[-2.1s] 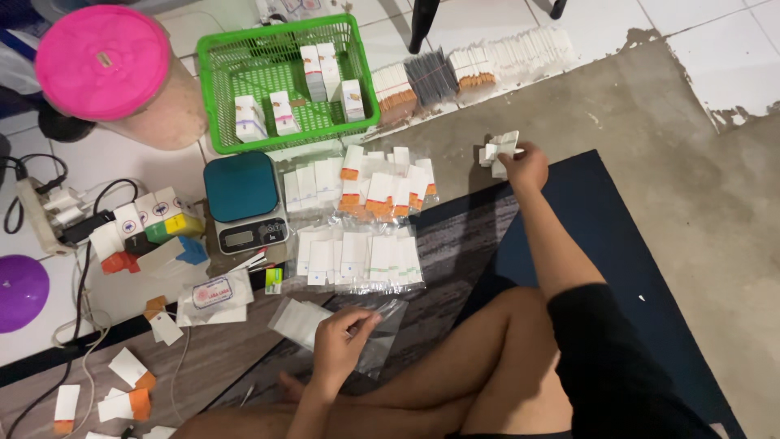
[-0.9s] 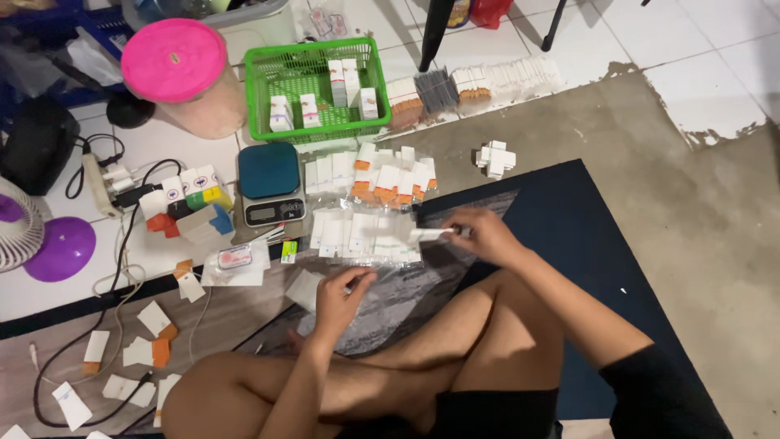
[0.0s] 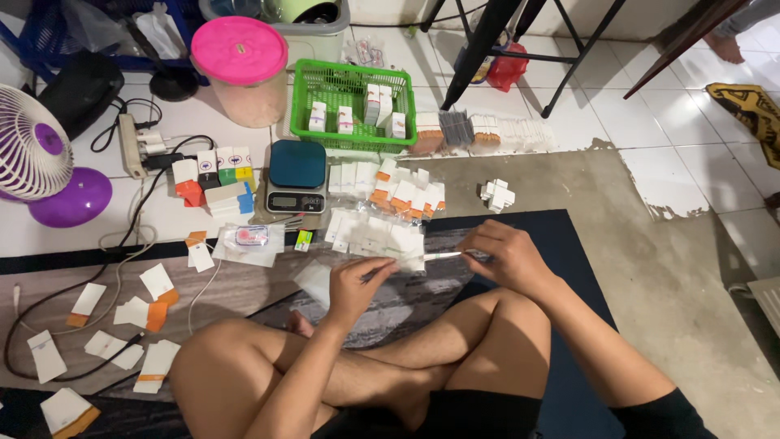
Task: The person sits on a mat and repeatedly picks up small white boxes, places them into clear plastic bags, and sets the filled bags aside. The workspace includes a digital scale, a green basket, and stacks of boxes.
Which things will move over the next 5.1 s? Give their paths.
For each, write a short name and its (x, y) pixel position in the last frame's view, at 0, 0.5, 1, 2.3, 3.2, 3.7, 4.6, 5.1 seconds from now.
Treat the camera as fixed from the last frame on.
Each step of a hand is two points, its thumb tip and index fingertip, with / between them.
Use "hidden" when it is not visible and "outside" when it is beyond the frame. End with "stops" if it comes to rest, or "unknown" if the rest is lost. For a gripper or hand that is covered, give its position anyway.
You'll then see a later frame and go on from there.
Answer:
small flat white box: (441, 256) (439, 252) (412, 263) (386, 282) (432, 236) (413, 246) (422, 248) (422, 248)
clear plastic bag: (395, 250) (393, 251) (400, 261) (385, 281) (431, 237) (413, 249) (422, 249) (422, 249)
clear plastic bag: hidden hidden hidden hidden (334, 295) (329, 297) (364, 277) (371, 283)
left hand: (391, 269)/(393, 263) (391, 270)/(393, 264) (398, 274)/(393, 267) (387, 267)/(381, 259) (347, 297)/(334, 292) (325, 297)/(317, 297) (342, 270)/(345, 273) (375, 280)/(371, 279)
right hand: (461, 253)/(465, 255) (458, 246)/(460, 246) (433, 262)/(435, 265) (400, 281)/(408, 249) (434, 241)/(440, 233) (412, 266)/(413, 257) (394, 262)/(392, 269) (386, 275)/(385, 273)

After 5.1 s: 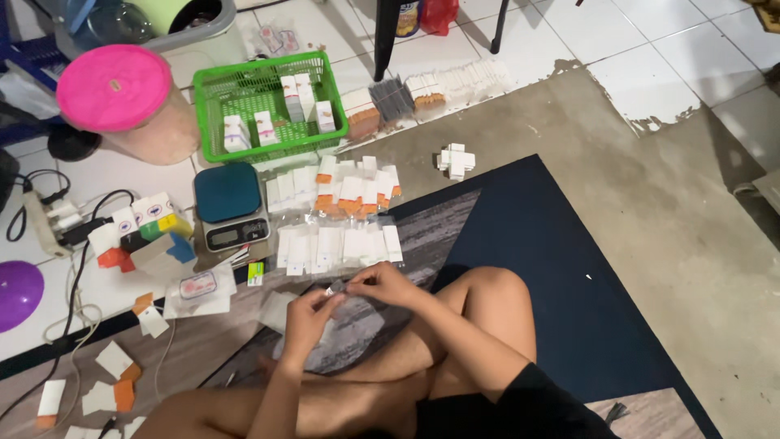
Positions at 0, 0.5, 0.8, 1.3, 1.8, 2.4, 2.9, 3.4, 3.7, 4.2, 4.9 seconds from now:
small flat white box: hidden (458, 159) (459, 160) (458, 214) (463, 241) (376, 258) (344, 299) (338, 301) (341, 301) (350, 307) (337, 288)
clear plastic bag: (336, 302) (343, 298) (349, 293) (343, 296) (336, 302) (328, 276) (317, 292) (328, 297) (330, 305) (332, 328) (333, 293)
left hand: (339, 299)/(336, 298) (344, 294)/(342, 298) (343, 294)/(342, 295) (342, 290)/(339, 289) (331, 294)/(332, 295) (333, 300)/(338, 299) (313, 301)/(317, 297) (319, 306)/(322, 300) (330, 310)/(329, 303) (332, 306)/(340, 309) (339, 305)/(340, 301)
right hand: (351, 289)/(350, 287) (467, 162)/(465, 154) (464, 163)/(462, 150) (464, 220)/(465, 214) (477, 243)/(476, 237) (390, 261)/(385, 257) (361, 295)/(355, 292) (357, 299)/(353, 295) (365, 296)/(362, 296) (364, 297)/(359, 297) (354, 273)/(353, 266)

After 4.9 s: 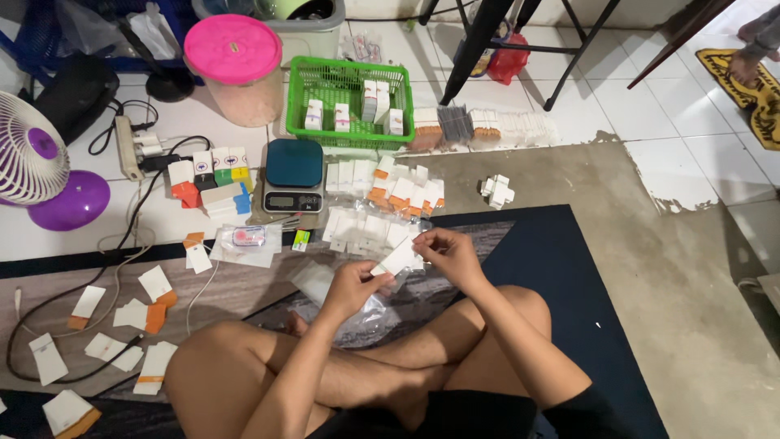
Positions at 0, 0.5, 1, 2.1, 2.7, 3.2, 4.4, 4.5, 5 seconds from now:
small flat white box: (396, 259) (384, 292) (379, 291) (434, 248) stops
clear plastic bag: (392, 262) (383, 291) (379, 291) (431, 249) stops
clear plastic bag: hidden hidden hidden (319, 287) (336, 294) (356, 283) (379, 284) (381, 283) (370, 292)
left hand: (388, 278)/(387, 276) (385, 276)/(382, 270) (382, 272)/(376, 260) (359, 281)/(350, 277) (317, 297)/(317, 301) (357, 279)/(355, 278) (370, 284)/(367, 283) (371, 283)/(367, 283) (362, 282)/(364, 284)
right hand: (417, 248)/(417, 241) (397, 270)/(395, 270) (379, 292)/(380, 289) (436, 252)/(439, 249) (426, 262)/(429, 252) (407, 259)/(411, 246) (402, 267)/(399, 263) stops

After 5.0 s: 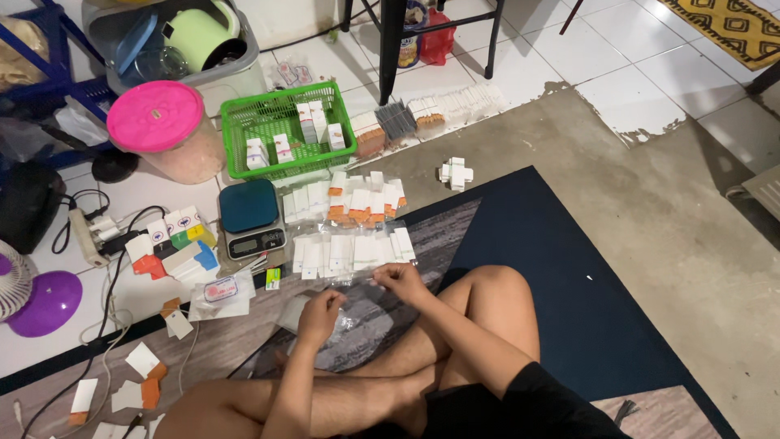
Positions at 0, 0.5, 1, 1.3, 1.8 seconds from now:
clear plastic bag: (347, 309) (352, 317) (347, 294) (358, 285) (361, 279)
left hand: (339, 300)/(342, 302) (354, 297)/(352, 313) (347, 288)/(350, 294) (357, 283)/(356, 296) (359, 277)/(348, 298)
right hand: (375, 278)/(374, 275) (358, 290)/(365, 298) (397, 242)/(393, 243) (462, 176)/(464, 173) (456, 174)/(467, 167)

